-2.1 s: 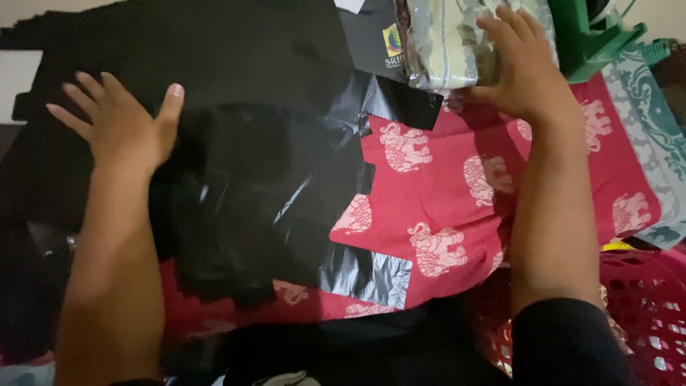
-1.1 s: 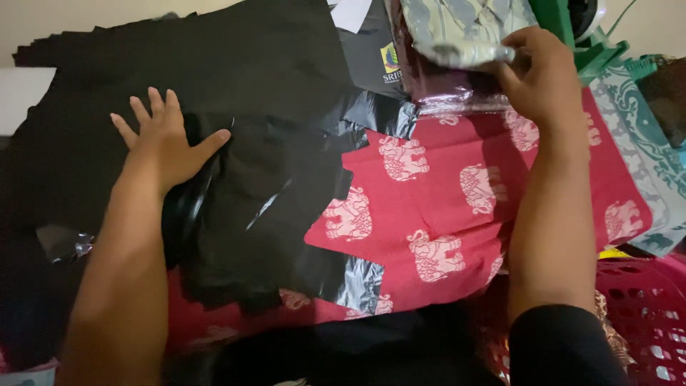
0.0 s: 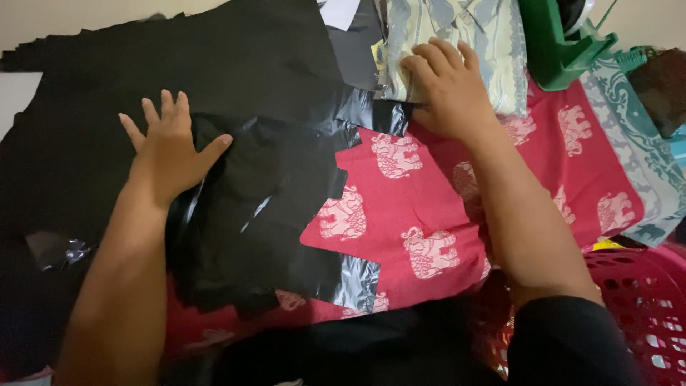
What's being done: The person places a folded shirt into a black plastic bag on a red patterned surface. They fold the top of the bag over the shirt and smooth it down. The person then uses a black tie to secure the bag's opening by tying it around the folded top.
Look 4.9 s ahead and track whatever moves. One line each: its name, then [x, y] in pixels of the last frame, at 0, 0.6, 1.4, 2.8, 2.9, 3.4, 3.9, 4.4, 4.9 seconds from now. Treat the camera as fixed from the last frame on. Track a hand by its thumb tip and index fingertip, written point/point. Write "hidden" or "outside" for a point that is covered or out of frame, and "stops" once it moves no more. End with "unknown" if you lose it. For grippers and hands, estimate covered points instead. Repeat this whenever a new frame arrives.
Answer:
folded blue and cream shirt in clear wrap: [463, 41] [462, 23] [344, 128] [450, 61] [447, 60] [436, 64] stops
black plastic bag with handles: [217, 191] [217, 191] [217, 191] [192, 197] [194, 197] [174, 190] [174, 190] [180, 191] [171, 193]
left hand: [229, 136]/[177, 93] [230, 139]/[214, 102] [232, 143]/[233, 124] [261, 165]/[262, 139] [257, 161]/[259, 132] [307, 209]/[285, 167] [309, 197]/[302, 184] [300, 172]/[292, 172] [299, 183]/[293, 175]
right hand: [420, 109]/[408, 63] [484, 51]/[479, 28] [446, 90]/[431, 83] [538, 33]/[533, 38] [527, 31]/[542, 42] [358, 135]/[351, 96] [356, 121]/[363, 97] [318, 141]/[322, 172] [310, 176]/[308, 158]

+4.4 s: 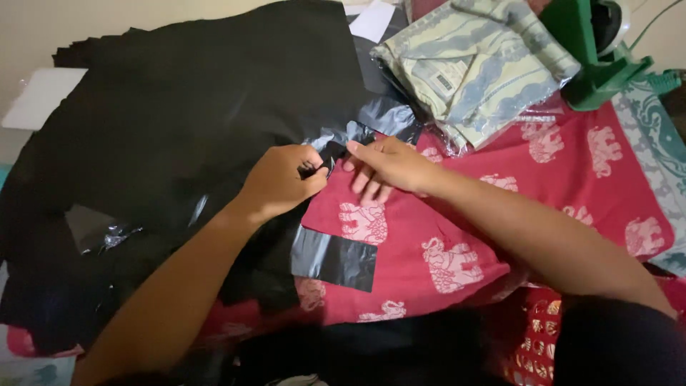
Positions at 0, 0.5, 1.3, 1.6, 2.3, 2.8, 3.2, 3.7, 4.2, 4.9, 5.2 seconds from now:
folded blue and cream shirt in clear wrap: [477, 66] [477, 66] [477, 66] [477, 66] [477, 66] [477, 66] [477, 66] [477, 66] [477, 66] [477, 66] [470, 80]
black plastic bag with handles: [230, 182] [225, 181] [237, 184] [237, 187] [229, 190] [237, 189] [235, 186] [229, 176] [219, 176] [241, 162] [236, 158]
left hand: [326, 174]/[318, 173] [324, 184]/[319, 176] [297, 159]/[279, 165] [297, 157]/[275, 161] [305, 170]/[275, 169] [317, 179]/[297, 180] [323, 183]/[306, 184] [325, 181]/[311, 181] [321, 181]/[309, 181] [325, 183]/[312, 179] [322, 184]/[306, 186]
right hand: [347, 144]/[348, 174] [336, 177]/[335, 160] [346, 185]/[350, 184] [350, 189]/[359, 187] [347, 195]/[358, 191] [350, 198]/[361, 199] [353, 199]/[363, 201] [350, 201]/[356, 200] [346, 201]/[355, 200] [382, 145]/[400, 129] [513, 80]/[542, 123]

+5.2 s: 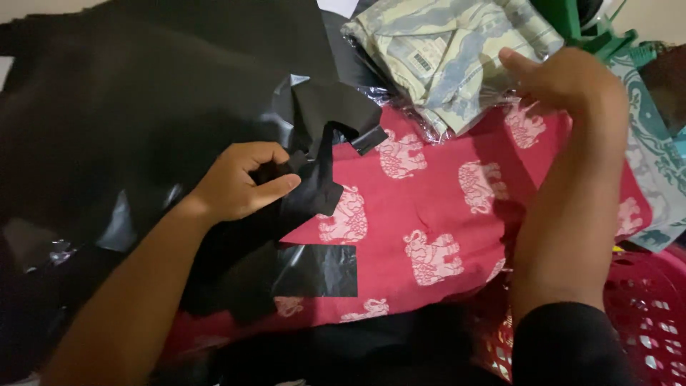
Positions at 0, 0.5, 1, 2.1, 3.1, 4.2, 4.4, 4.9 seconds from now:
folded blue and cream shirt in clear wrap: [452, 56] [454, 39] [439, 46] [428, 168] [378, 206] [386, 191] [378, 198] [363, 213]
black plastic bag with handles: [198, 155] [188, 165] [187, 164] [179, 178] [169, 181] [240, 175] [245, 180] [249, 186]
left hand: [296, 179]/[280, 183] [291, 172]/[276, 177] [298, 185]/[284, 183] [290, 177]/[276, 183] [281, 181]/[266, 183] [337, 52]/[343, 70] [346, 41]/[342, 56] [362, 49]/[360, 46]
right hand: [499, 54]/[530, 101] [493, 34]/[505, 53] [468, 6]/[461, 18] [454, 178]/[461, 152] [407, 203]/[401, 195] [396, 217]/[396, 182] [387, 224]/[386, 187] [380, 233]/[378, 195]

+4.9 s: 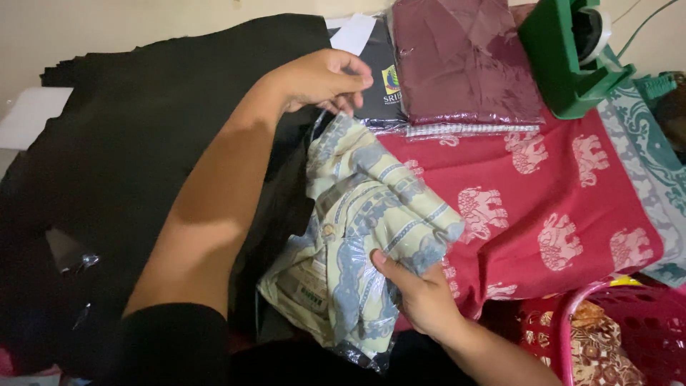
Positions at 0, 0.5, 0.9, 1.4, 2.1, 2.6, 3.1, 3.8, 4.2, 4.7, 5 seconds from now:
folded blue and cream shirt in clear wrap: [359, 234] [357, 236] [354, 236] [364, 237] [353, 245] [359, 228] [363, 228] [347, 242] [361, 234] [343, 258] [350, 244]
black plastic bag with handles: [263, 204] [264, 220] [269, 222] [261, 194] [267, 202] [256, 212] [250, 204] [254, 209] [242, 201] [243, 194] [249, 164]
left hand: [370, 85]/[370, 81] [367, 136]/[339, 130] [352, 142]/[335, 147] [347, 89]/[345, 91] [383, 91]/[376, 102] [390, 118]/[380, 120] [384, 126]/[367, 116] [400, 94]/[397, 91] [417, 94]/[396, 86] [405, 120]/[395, 105] [458, 120]/[436, 68]
right hand: [377, 254]/[380, 218] [374, 253]/[374, 219] [370, 260]/[365, 231] [382, 266]/[386, 227] [369, 253]/[366, 227] [375, 229]/[370, 214] [403, 205]/[396, 193] [392, 219]/[374, 212] [404, 188]/[411, 205] [396, 221]/[375, 223] [375, 183]/[370, 179]

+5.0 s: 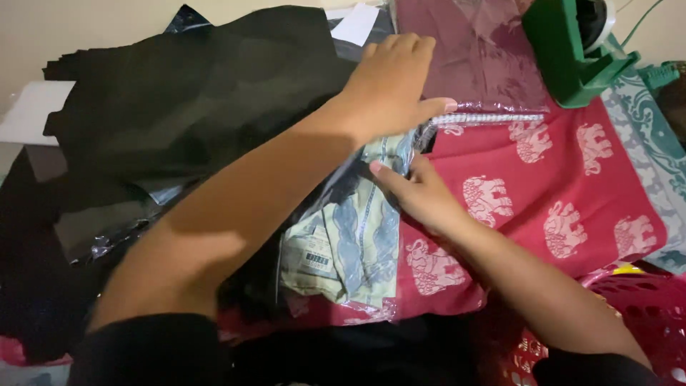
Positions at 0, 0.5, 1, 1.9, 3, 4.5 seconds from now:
folded blue and cream shirt in clear wrap: [352, 225] [351, 219] [356, 194] [320, 216] [284, 152] [340, 170]
black plastic bag with handles: [252, 150] [247, 162] [231, 156] [223, 155] [223, 111] [226, 194]
left hand: [454, 103]/[431, 53] [267, 341]/[275, 298] [281, 304]/[286, 311] [234, 275]/[204, 323] [189, 206]/[174, 219] [292, 149]/[298, 124]
right hand: [374, 165]/[370, 163] [378, 171]/[378, 176] [384, 151]/[383, 163] [342, 144]/[368, 145] [374, 85]/[385, 96] [345, 159]/[352, 131]

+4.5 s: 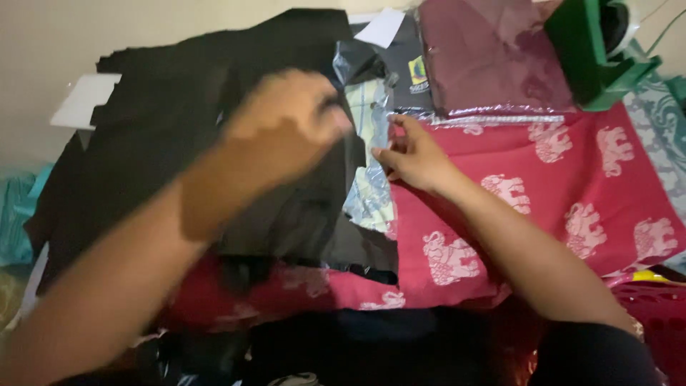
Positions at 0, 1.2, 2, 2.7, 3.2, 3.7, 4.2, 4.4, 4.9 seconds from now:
black plastic bag with handles: [268, 172] [242, 177] [302, 163] [293, 158] [263, 157] [255, 164] [264, 153] [274, 148] [282, 155]
left hand: [333, 133]/[339, 110] [392, 158]/[363, 147] [423, 57]/[413, 54] outside [279, 206]/[250, 151] [253, 190]/[224, 146] [268, 153]/[235, 109] [256, 102]/[228, 69] [264, 106]/[235, 78]
right hand: [376, 150]/[384, 123] [341, 137]/[336, 125] [349, 165]/[334, 121] [386, 113]/[363, 133] [387, 200]/[400, 185] [426, 219]/[426, 196] [429, 82]/[430, 74] [428, 15]/[449, 40] [418, 46]/[423, 55]

